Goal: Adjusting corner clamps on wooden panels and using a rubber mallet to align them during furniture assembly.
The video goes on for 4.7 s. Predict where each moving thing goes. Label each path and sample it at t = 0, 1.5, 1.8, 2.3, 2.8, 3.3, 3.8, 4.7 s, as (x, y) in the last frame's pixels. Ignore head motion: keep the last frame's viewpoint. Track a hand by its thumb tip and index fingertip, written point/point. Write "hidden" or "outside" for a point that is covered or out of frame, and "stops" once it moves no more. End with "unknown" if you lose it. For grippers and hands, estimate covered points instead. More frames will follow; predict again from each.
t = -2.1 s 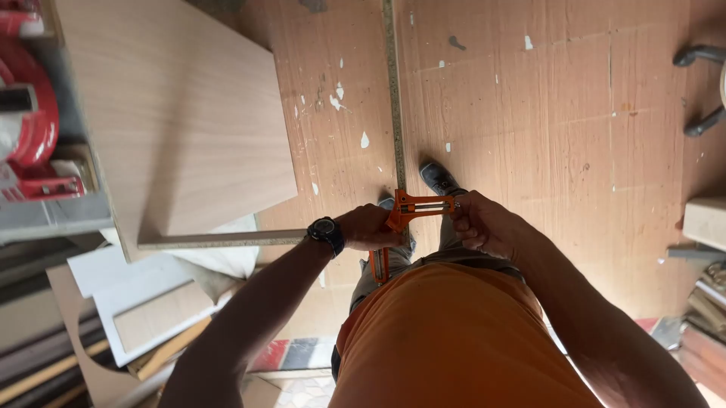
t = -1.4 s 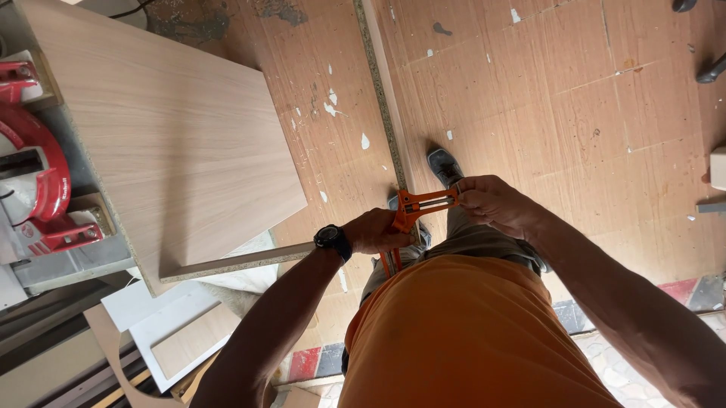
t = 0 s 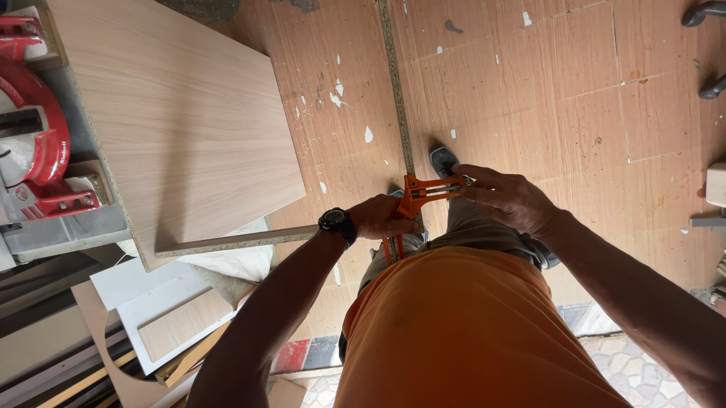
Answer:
orange corner clamp: (411, 201) (416, 201) (416, 201) (418, 199) (423, 196) stops
left hand: (418, 230)/(409, 227) (416, 232)/(394, 232) (418, 230)/(398, 230) (421, 227)/(400, 228) (427, 227)/(412, 218) stops
right hand: (473, 196)/(460, 192) (471, 177)/(470, 175) (469, 179)/(470, 171) (471, 181)/(473, 168) stops

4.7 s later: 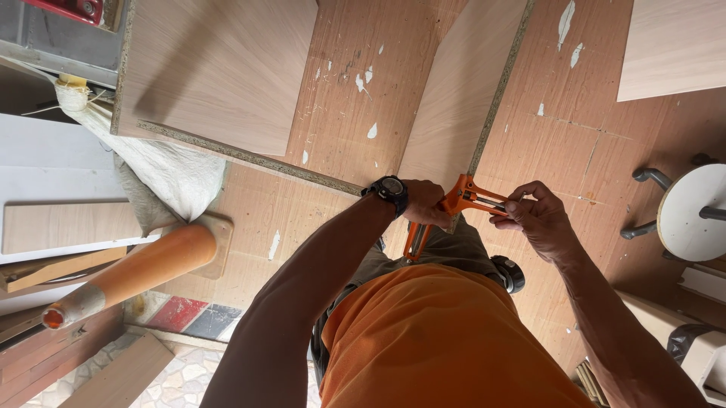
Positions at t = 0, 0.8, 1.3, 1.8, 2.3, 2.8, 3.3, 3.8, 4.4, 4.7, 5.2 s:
right hand: (507, 202)/(512, 198) (507, 202)/(512, 197) (508, 201)/(511, 198) (507, 201)/(510, 198) (506, 202)/(510, 199) (507, 202)/(511, 199) (514, 197)/(512, 200) (518, 188)/(511, 199) (504, 188)/(506, 192) (505, 214)/(498, 194) (514, 192)/(497, 229)

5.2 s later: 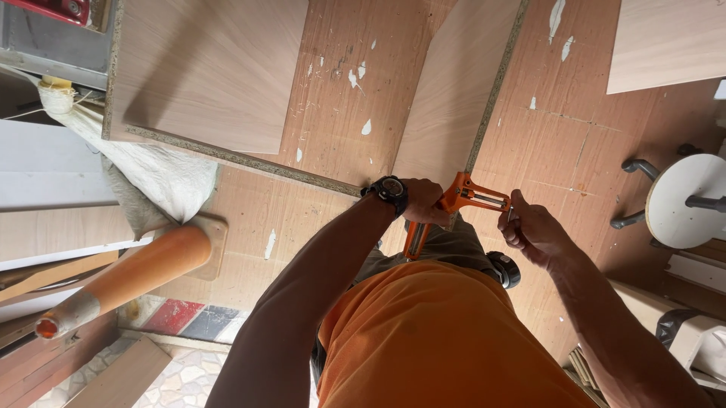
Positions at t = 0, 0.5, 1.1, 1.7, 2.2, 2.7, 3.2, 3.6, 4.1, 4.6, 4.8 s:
left hand: (453, 227)/(431, 215) (465, 217)/(431, 205) (383, 237)/(384, 228) (423, 224)/(423, 206) (438, 225)/(437, 212) (441, 224)/(437, 213) (440, 222)/(437, 212) (437, 224)/(438, 211) (433, 227)/(438, 218) stops
right hand: (516, 189)/(499, 226) (513, 190)/(495, 221) (511, 201)/(499, 224) (517, 199)/(507, 219) (517, 199)/(511, 220) (502, 217)/(506, 218) (490, 209)/(501, 217) stops

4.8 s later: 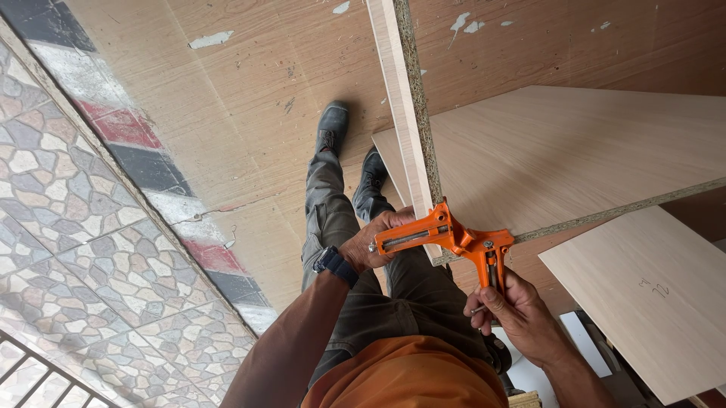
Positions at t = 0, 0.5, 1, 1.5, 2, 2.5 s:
left hand: (422, 241)/(435, 237) (419, 244)/(428, 240) (420, 241)/(433, 231) (422, 240)/(436, 229) (415, 245)/(431, 232) (417, 245)/(439, 221)

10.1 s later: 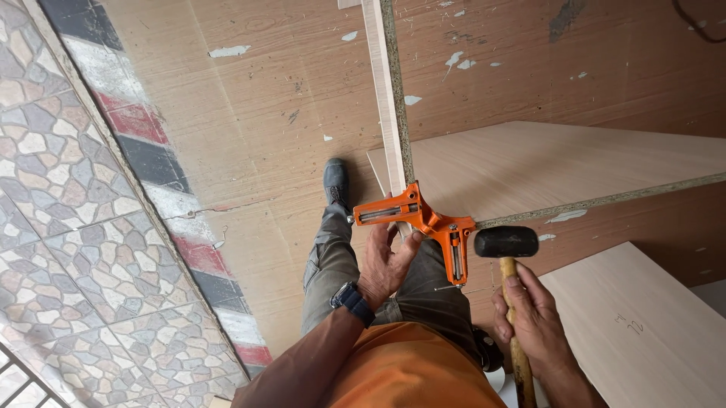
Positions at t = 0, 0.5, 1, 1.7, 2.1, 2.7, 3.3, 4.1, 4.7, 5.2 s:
black rubber mallet with wooden handle: (512, 291) (516, 289) (532, 286) (506, 292) (511, 289) (506, 289) (543, 293) (530, 301) stops
left hand: (418, 232)/(411, 211) (417, 229)/(419, 218) (411, 263)/(392, 224) (422, 237)/(401, 198) (421, 234)/(412, 206) (420, 234)/(407, 202) (403, 253)/(370, 195) (413, 250)/(397, 204) (422, 234)/(406, 246) (420, 234)/(415, 220)
right hand: (509, 280)/(499, 257) (511, 273)/(496, 259) (511, 277)/(514, 285) (501, 278)/(482, 276) (507, 272)/(487, 268) (503, 280)/(486, 268) (532, 281)/(524, 279) (518, 287)/(512, 288) stops

